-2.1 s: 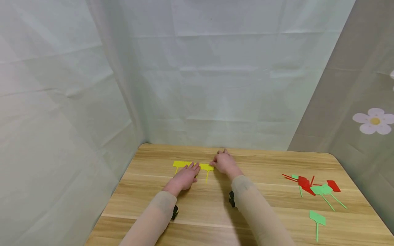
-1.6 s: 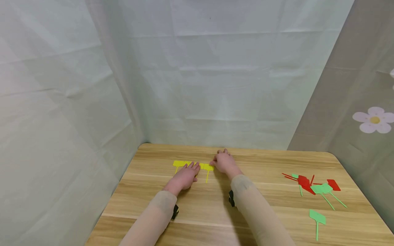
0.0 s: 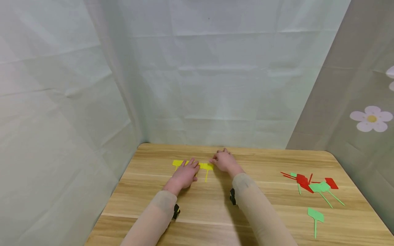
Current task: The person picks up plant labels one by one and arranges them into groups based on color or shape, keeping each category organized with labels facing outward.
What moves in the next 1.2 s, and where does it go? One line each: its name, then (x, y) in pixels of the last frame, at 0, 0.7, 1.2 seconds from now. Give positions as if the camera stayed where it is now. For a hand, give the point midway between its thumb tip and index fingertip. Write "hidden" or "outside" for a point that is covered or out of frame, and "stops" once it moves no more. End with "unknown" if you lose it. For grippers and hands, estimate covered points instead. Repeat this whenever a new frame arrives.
left hand: (192, 173) (201, 173) (202, 174)
right hand: (204, 160) (213, 160) (216, 164)

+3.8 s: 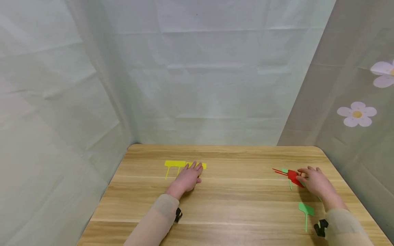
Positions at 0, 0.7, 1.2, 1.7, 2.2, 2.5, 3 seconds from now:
red T-shaped plant label: (293, 175) (293, 174) (293, 174) (294, 173) (295, 173) (287, 165) (267, 167)
right hand: (292, 174) (286, 174) (287, 175) (289, 175) (290, 176) (282, 170) (264, 167)

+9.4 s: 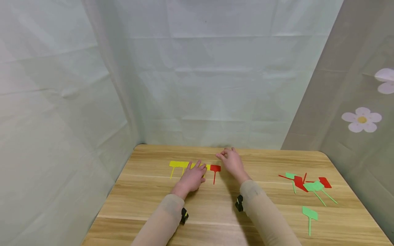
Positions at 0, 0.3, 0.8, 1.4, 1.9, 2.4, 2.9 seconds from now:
left hand: (199, 175) (199, 175) (203, 173) (212, 174) stops
right hand: (211, 157) (211, 157) (217, 157) (225, 159) (222, 160) (223, 161) (236, 166)

